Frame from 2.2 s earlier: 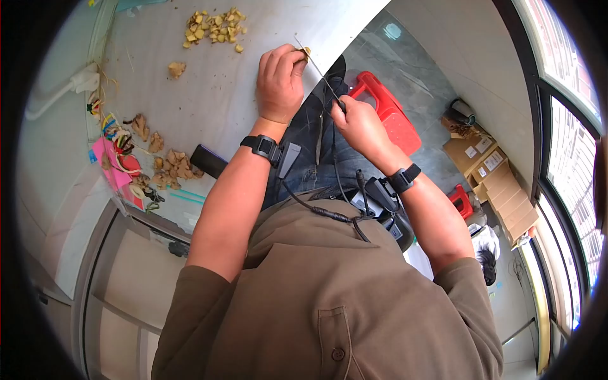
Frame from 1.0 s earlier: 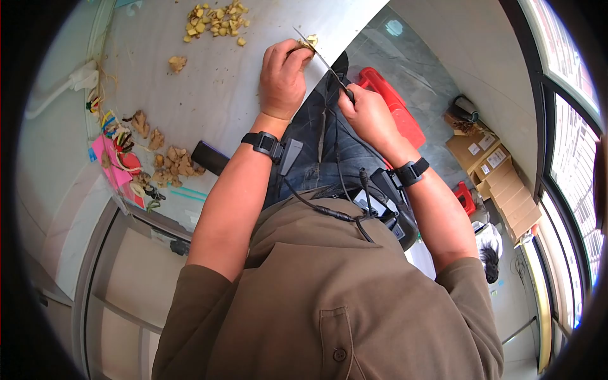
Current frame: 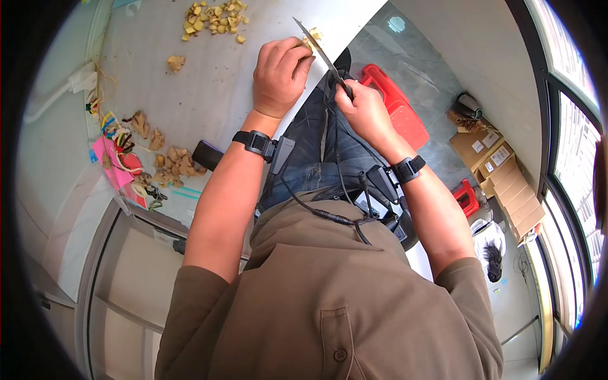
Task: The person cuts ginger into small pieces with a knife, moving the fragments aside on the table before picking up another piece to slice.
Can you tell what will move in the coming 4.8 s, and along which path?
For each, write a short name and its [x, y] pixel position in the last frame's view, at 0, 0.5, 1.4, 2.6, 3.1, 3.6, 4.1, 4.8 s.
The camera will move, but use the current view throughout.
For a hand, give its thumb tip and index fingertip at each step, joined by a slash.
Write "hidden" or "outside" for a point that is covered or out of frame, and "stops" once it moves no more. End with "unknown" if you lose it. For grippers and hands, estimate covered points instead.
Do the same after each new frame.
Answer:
kitchen knife with black handle: [325, 59] [324, 63] [321, 54] [313, 54] [320, 61] [316, 57] [316, 59] [317, 51]
right hand: [335, 89]/[342, 99] [337, 93]/[345, 101] [331, 86]/[338, 95] [323, 84]/[331, 93] [326, 93]/[338, 99] [335, 85]/[343, 93] [326, 87]/[338, 93] [326, 82]/[335, 89]

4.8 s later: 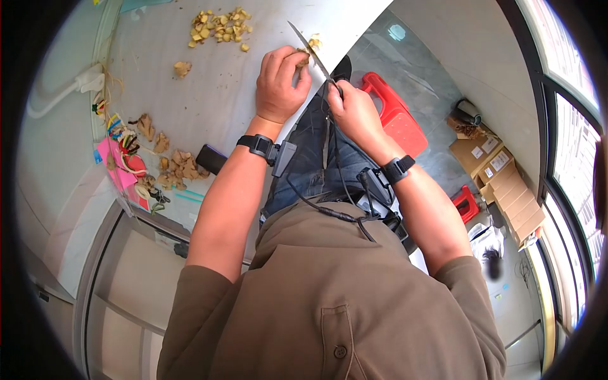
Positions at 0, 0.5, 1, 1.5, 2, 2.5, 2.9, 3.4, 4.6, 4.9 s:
kitchen knife with black handle: [317, 60] [323, 69] [318, 63] [323, 67] [325, 72] [320, 66] [318, 59] [324, 68] stops
right hand: [326, 89]/[334, 96] [334, 97]/[342, 104] [327, 92]/[338, 98] [331, 93]/[338, 102] [336, 101]/[343, 107] [331, 93]/[340, 100] [328, 84]/[335, 93] [334, 95]/[341, 103] stops

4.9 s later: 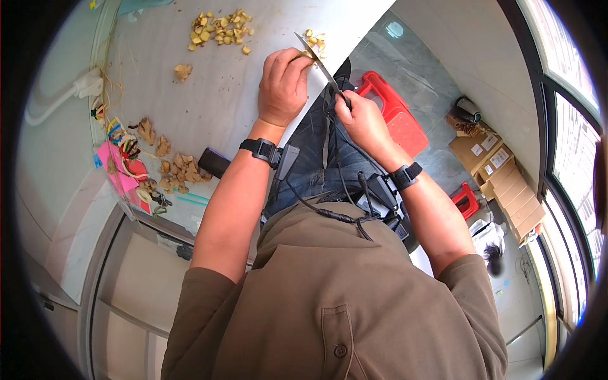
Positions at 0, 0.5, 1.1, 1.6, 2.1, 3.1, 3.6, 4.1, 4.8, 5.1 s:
kitchen knife with black handle: [325, 71] [318, 63] [316, 61] [314, 56] [324, 69] [332, 69] [331, 74] [318, 57] [327, 72] [328, 72]
right hand: [335, 99]/[342, 106] [326, 91]/[332, 100] [320, 89]/[326, 98] [321, 88]/[325, 100] [330, 97]/[336, 108] [348, 98]/[349, 106] [343, 100]/[347, 106] [329, 84]/[336, 93] [339, 100]/[344, 106] [340, 102]/[345, 110]

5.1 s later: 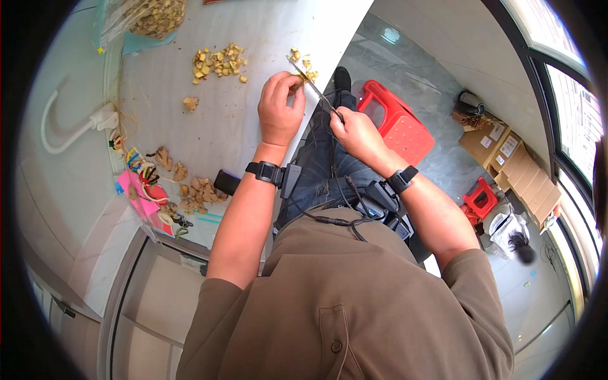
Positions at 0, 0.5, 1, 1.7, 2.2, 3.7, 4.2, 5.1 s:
kitchen knife with black handle: [316, 89] [308, 80] [314, 88] [313, 93] [307, 88] [312, 90] [306, 88] [311, 84]
right hand: [331, 115]/[338, 122] [320, 104]/[328, 112] [326, 112]/[332, 120] [328, 116]/[336, 122] [319, 114]/[328, 120] [323, 117]/[330, 125] [316, 111]/[326, 122] [331, 106]/[334, 107]

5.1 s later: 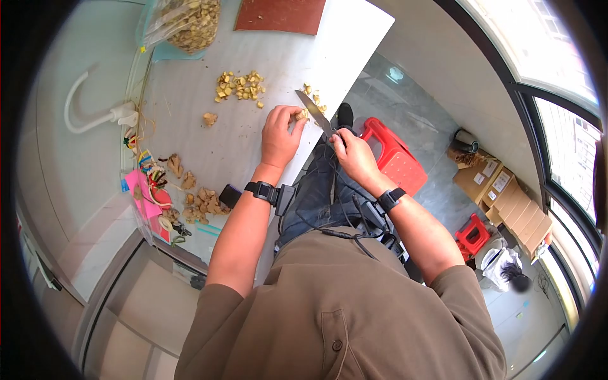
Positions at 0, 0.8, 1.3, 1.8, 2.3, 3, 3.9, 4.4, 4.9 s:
kitchen knife with black handle: [318, 116] [338, 105] [333, 110] [279, 99] [333, 102] [308, 82] [342, 96] [334, 100] [328, 103]
chunk of ginger root: [301, 115] [332, 125] [313, 110] [255, 90] [332, 115] [272, 104] [307, 95] stops
small bunch of ginger slices: [314, 98] [314, 98] [315, 99] [261, 84] [249, 78] stops
left hand: [304, 121]/[299, 113] [335, 131]/[332, 119] [318, 113]/[314, 106] [261, 88]/[257, 83] [331, 115]/[330, 110] [266, 102]/[266, 98] [308, 104]/[299, 96] [314, 101]/[308, 96] [316, 102]/[312, 97]
right hand: [334, 137]/[336, 138] [345, 129]/[345, 132] [343, 134]/[342, 140] [292, 122]/[292, 130] [344, 131]/[343, 139] [323, 103]/[322, 112] [355, 117]/[353, 123] [350, 124]/[350, 125] [343, 126]/[349, 126]

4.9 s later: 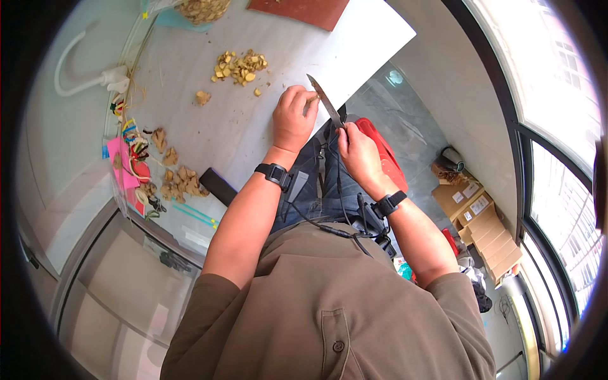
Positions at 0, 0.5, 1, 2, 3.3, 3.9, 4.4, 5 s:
kitchen knife with black handle: [328, 104] [317, 94] [324, 105] [324, 104] [321, 106] stops
left hand: [317, 101]/[313, 97] [315, 103]/[314, 99] [312, 106]/[313, 100] [304, 108]/[312, 103] [310, 106]/[308, 102] stops
right hand: [339, 132]/[345, 131] [329, 120]/[337, 124] [334, 133]/[342, 136] [334, 133]/[342, 136] [331, 134]/[339, 137] stops

